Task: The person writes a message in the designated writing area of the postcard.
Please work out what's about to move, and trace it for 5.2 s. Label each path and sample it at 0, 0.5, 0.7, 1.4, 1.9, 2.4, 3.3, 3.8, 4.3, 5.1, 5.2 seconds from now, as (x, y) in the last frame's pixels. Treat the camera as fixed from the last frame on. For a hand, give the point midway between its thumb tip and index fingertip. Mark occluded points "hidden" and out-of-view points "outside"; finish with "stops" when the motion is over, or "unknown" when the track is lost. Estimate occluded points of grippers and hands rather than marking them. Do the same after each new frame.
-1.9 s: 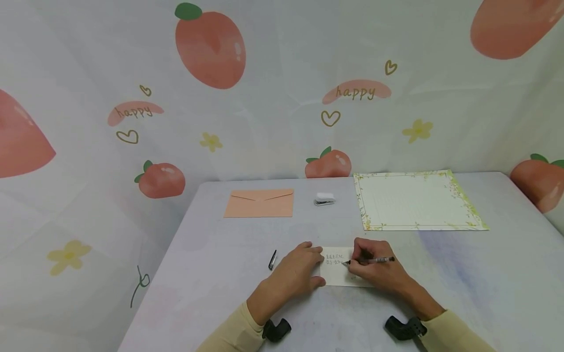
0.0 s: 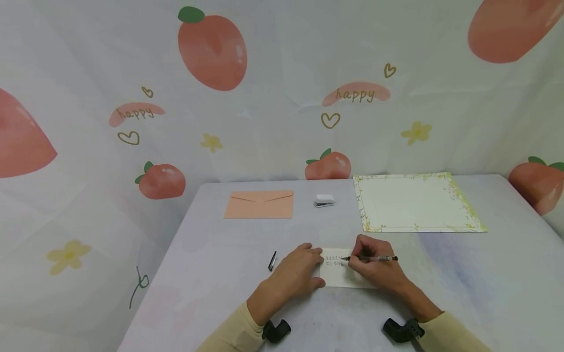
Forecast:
black and clear pen: (369, 258) (355, 265) (354, 265) (353, 267) (354, 266) (356, 268) stops
right hand: (351, 262) (338, 270) (336, 271) (337, 273) (339, 272) (340, 273) (341, 272) (341, 274) (340, 274) (345, 271) (344, 272)

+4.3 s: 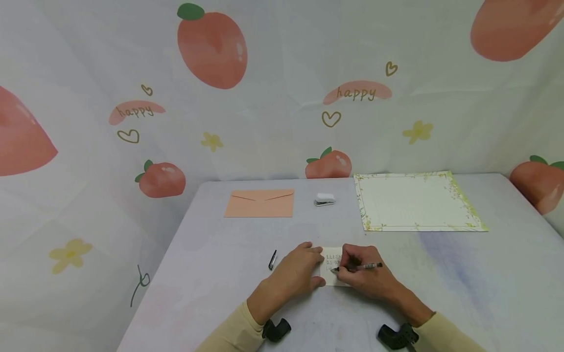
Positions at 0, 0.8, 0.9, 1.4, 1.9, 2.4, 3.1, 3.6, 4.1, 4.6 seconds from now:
black and clear pen: (357, 267) (361, 266) (361, 267) (361, 268) (361, 265) (363, 266) (362, 267) (364, 266) (364, 265) (368, 260)
right hand: (341, 273) (345, 270) (345, 271) (344, 273) (346, 271) (347, 271) (347, 272) (347, 271) (348, 270) (351, 264)

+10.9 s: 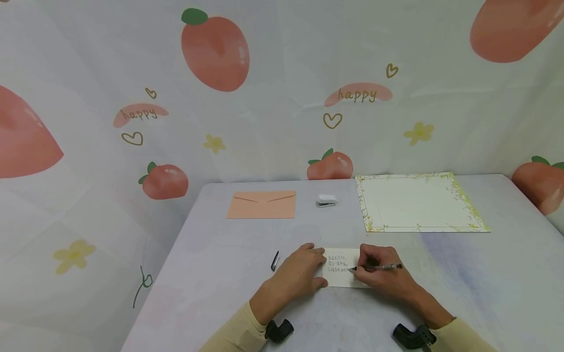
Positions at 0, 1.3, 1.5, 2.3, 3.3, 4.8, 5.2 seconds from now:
black and clear pen: (375, 268) (378, 266) (378, 267) (378, 267) (380, 267) (380, 258) (381, 255)
right hand: (359, 273) (362, 271) (362, 272) (362, 272) (364, 272) (362, 261) (363, 259)

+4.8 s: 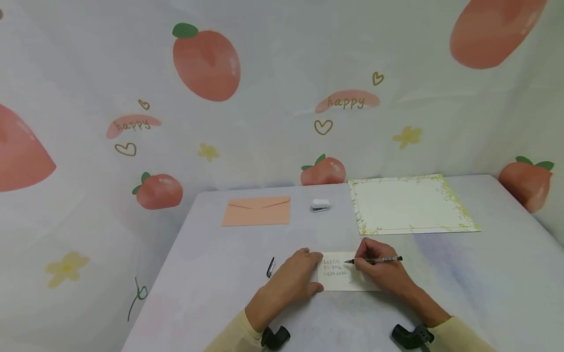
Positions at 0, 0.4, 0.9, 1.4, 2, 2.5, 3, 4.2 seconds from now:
black and clear pen: (374, 260) (375, 257) (384, 256) (421, 264) (429, 278) (418, 281) (413, 281) (401, 286)
pen cap with black clip: (271, 267) (271, 267) (271, 267) (271, 267) (271, 267) (271, 267) (271, 266) (318, 287)
left hand: (320, 277) (318, 279) (310, 273) (265, 266) (247, 267) (265, 270) (270, 272) (317, 296)
right hand: (356, 264) (357, 261) (364, 259) (398, 267) (408, 281) (397, 284) (393, 285) (380, 291)

